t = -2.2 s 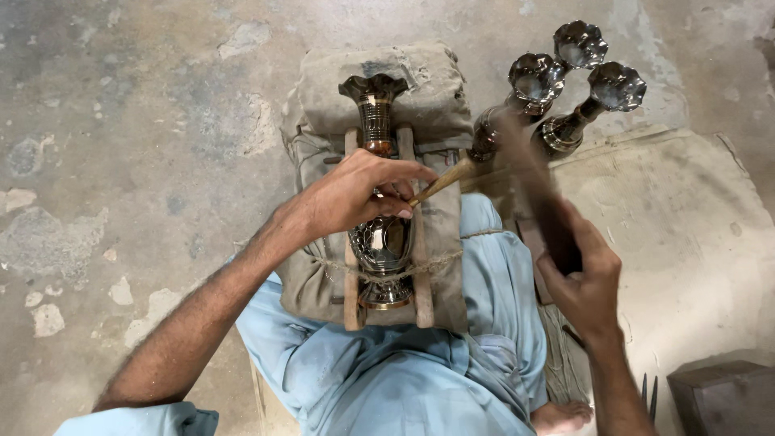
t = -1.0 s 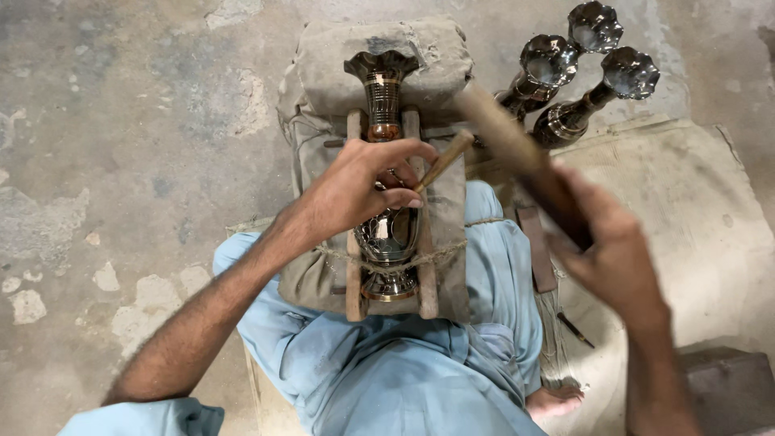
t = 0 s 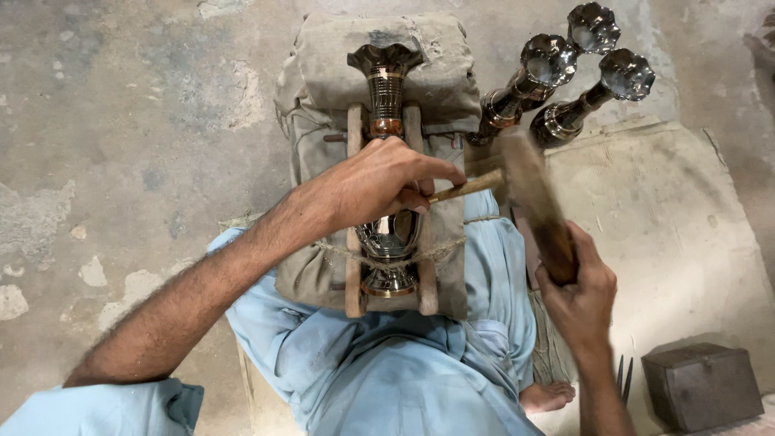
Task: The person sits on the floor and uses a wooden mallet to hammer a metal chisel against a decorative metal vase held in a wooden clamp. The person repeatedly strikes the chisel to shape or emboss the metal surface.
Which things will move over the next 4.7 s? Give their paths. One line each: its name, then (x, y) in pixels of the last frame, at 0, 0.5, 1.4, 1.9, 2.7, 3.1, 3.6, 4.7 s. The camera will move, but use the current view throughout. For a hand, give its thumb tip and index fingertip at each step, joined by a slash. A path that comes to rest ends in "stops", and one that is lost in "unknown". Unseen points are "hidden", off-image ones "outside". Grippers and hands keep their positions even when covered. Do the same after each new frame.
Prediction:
wooden mallet stick: (540, 212) (566, 277) (560, 172) (556, 151) (545, 89) (534, 176) (553, 182) (552, 227)
slim engraving chisel: (466, 188) (471, 222) (459, 165) (435, 157) (408, 149) (445, 159) (455, 170) (481, 208)
left hand: (424, 200)/(459, 176) (430, 218)/(467, 208) (425, 197)/(451, 154) (419, 191)/(431, 148) (410, 193)/(401, 146) (426, 194)/(440, 148) (426, 203)/(449, 156) (444, 210)/(483, 198)
right hand: (539, 265)/(559, 231) (520, 279)/(543, 269) (562, 222)/(592, 168) (590, 198)/(593, 131) (580, 142)/(559, 63) (560, 220)/(548, 161) (576, 221)/(601, 174) (542, 254)/(568, 234)

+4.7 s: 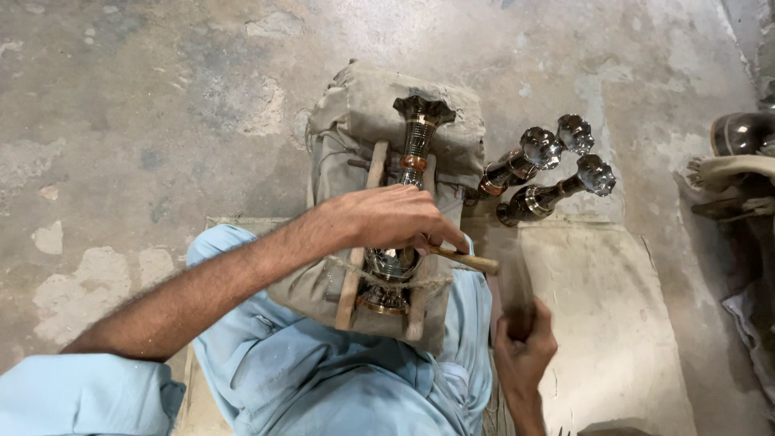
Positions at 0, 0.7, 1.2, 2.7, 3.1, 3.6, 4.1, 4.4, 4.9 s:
wooden mallet stick: (516, 291) (527, 276) (533, 223) (506, 173) (508, 235) (570, 164) (576, 190) (537, 215) (544, 230)
slim engraving chisel: (463, 258) (462, 242) (456, 214) (396, 189) (437, 188) (445, 187) (456, 196) (462, 212) (468, 224)
left hand: (429, 252)/(466, 250) (423, 245)/(459, 235) (423, 236)/(451, 206) (399, 224)/(394, 178) (418, 218)/(434, 176) (422, 220)/(442, 178) (427, 225)/(451, 192) (427, 229)/(461, 203) (431, 232)/(470, 216)
right hand: (503, 315)/(529, 300) (522, 299)/(547, 282) (562, 261)/(577, 218) (564, 195)/(536, 134) (536, 266)/(517, 216) (559, 232)/(579, 175) (552, 242)/(564, 200) (549, 251)/(567, 220) (544, 264)/(563, 248)

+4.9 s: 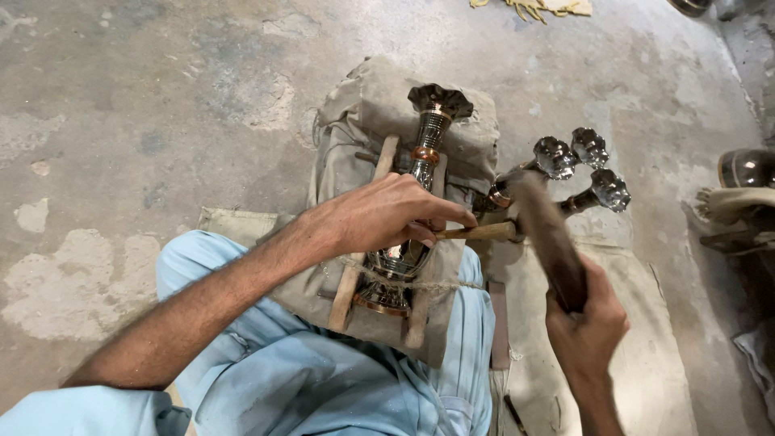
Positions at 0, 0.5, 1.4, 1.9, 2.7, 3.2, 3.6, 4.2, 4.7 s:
wooden mallet stick: (552, 248) (568, 293) (572, 217) (597, 151) (544, 104) (565, 165) (551, 236) (621, 181) (633, 183)
slim engraving chisel: (475, 233) (471, 263) (461, 209) (448, 195) (397, 186) (442, 180) (467, 198) (464, 197) (469, 205)
left hand: (435, 239)/(478, 224) (428, 247)/(473, 245) (429, 235)/(460, 199) (426, 229)/(444, 181) (415, 229)/(396, 184) (436, 220)/(439, 174) (436, 231)/(465, 183) (435, 229)/(461, 183) (432, 239)/(462, 193)
right hand: (550, 284)/(571, 267) (552, 287)/(564, 284) (596, 254)/(610, 207) (623, 208)/(624, 132) (596, 162)/(557, 89) (602, 222)/(594, 157) (578, 282)/(575, 228) (596, 254)/(626, 197) (593, 260)/(629, 205)

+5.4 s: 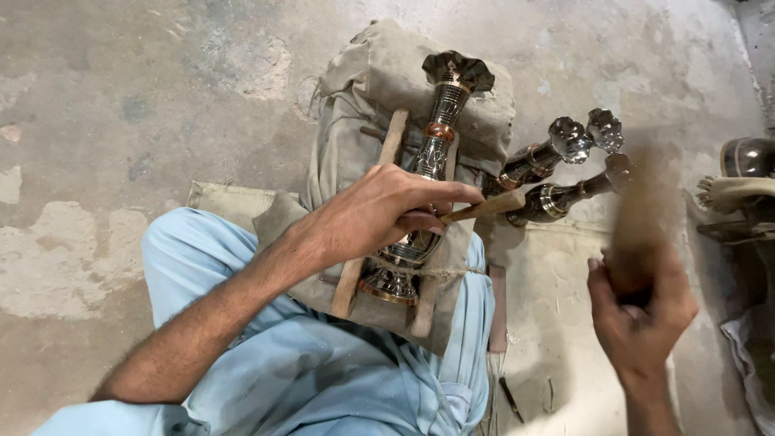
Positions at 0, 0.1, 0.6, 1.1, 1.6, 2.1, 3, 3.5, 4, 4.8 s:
wooden mallet stick: (639, 230) (630, 242) (563, 266) (637, 208) (621, 124) (570, 102) (546, 125) (522, 160) (545, 217) (556, 159)
slim engraving chisel: (483, 208) (484, 213) (479, 237) (470, 194) (448, 178) (417, 173) (393, 178) (389, 184) (430, 175) (431, 178)
left hand: (440, 233)/(480, 200) (443, 233)/(487, 202) (425, 231)/(478, 222) (432, 224)/(467, 180) (428, 218)/(444, 168) (417, 214)/(411, 163) (403, 220)/(391, 171) (399, 221)/(386, 169) (415, 219)/(425, 162) (413, 220)/(426, 164)
right hand: (598, 260)/(645, 234) (588, 274)/(624, 240) (570, 283)/(611, 251) (597, 256)/(627, 219) (617, 199)/(635, 130) (622, 170)/(634, 73) (612, 184)/(598, 92) (606, 200)/(575, 128) (561, 245)/(546, 192) (579, 218)/(592, 146)

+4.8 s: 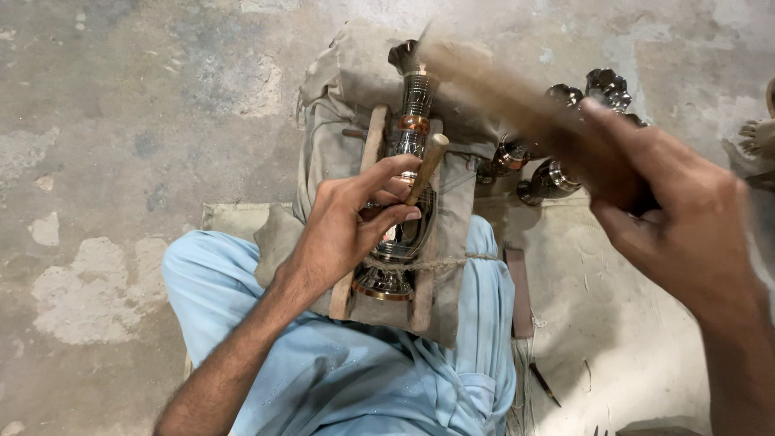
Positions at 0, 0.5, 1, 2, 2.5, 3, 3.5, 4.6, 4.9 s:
wooden mallet stick: (551, 131) (574, 128) (595, 211) (518, 147) (467, 126) (547, 175) (492, 116) (511, 166) (556, 191)
slim engraving chisel: (425, 170) (433, 178) (465, 200) (424, 184) (390, 182) (407, 177) (404, 178) (434, 195) (449, 210)
left hand: (413, 214)/(418, 156) (412, 220)/(424, 163) (415, 229)/(459, 187) (414, 216)/(416, 166) (402, 217)/(386, 173) (408, 213)/(398, 165) (403, 215)/(395, 167) (408, 229)/(427, 176) (411, 238)/(444, 198)
right hand: (585, 190)/(585, 112) (582, 203)/(598, 131) (570, 233)/(595, 180) (585, 174)/(569, 114) (562, 161)/(511, 86) (574, 199)/(535, 144) (569, 176)/(537, 94) (563, 199)/(560, 146) (550, 229)/(577, 179)

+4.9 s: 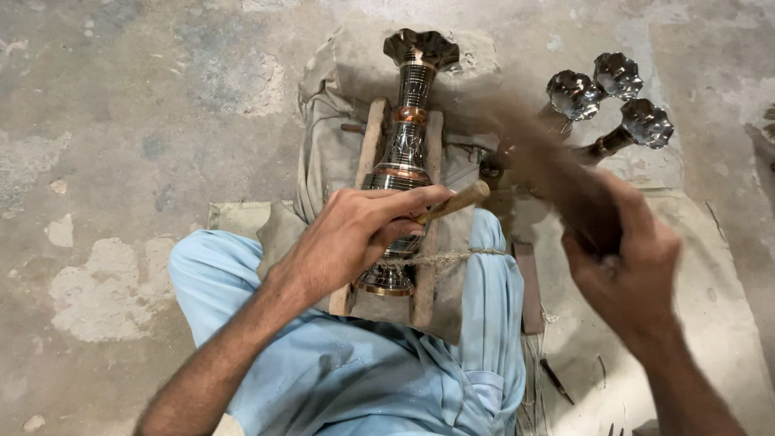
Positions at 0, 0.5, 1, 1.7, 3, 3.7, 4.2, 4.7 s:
wooden mallet stick: (563, 182) (644, 299) (591, 186) (558, 135) (517, 143) (506, 156) (490, 140) (514, 141)
slim engraving chisel: (453, 203) (473, 249) (446, 200) (427, 189) (393, 190) (404, 193) (398, 186) (416, 197)
left hand: (415, 233)/(447, 192) (409, 238)/(459, 233) (416, 231)/(441, 185) (416, 226)/(416, 172) (400, 220)/(387, 171) (399, 218)/(395, 171) (402, 222)/(390, 173) (400, 227)/(408, 181)
right hand: (558, 222)/(585, 169) (547, 254)/(570, 249) (577, 238)/(616, 186) (594, 196)/(587, 130) (597, 196)/(570, 134) (606, 171)/(576, 100) (579, 167)/(549, 99) (573, 188)/(564, 119)

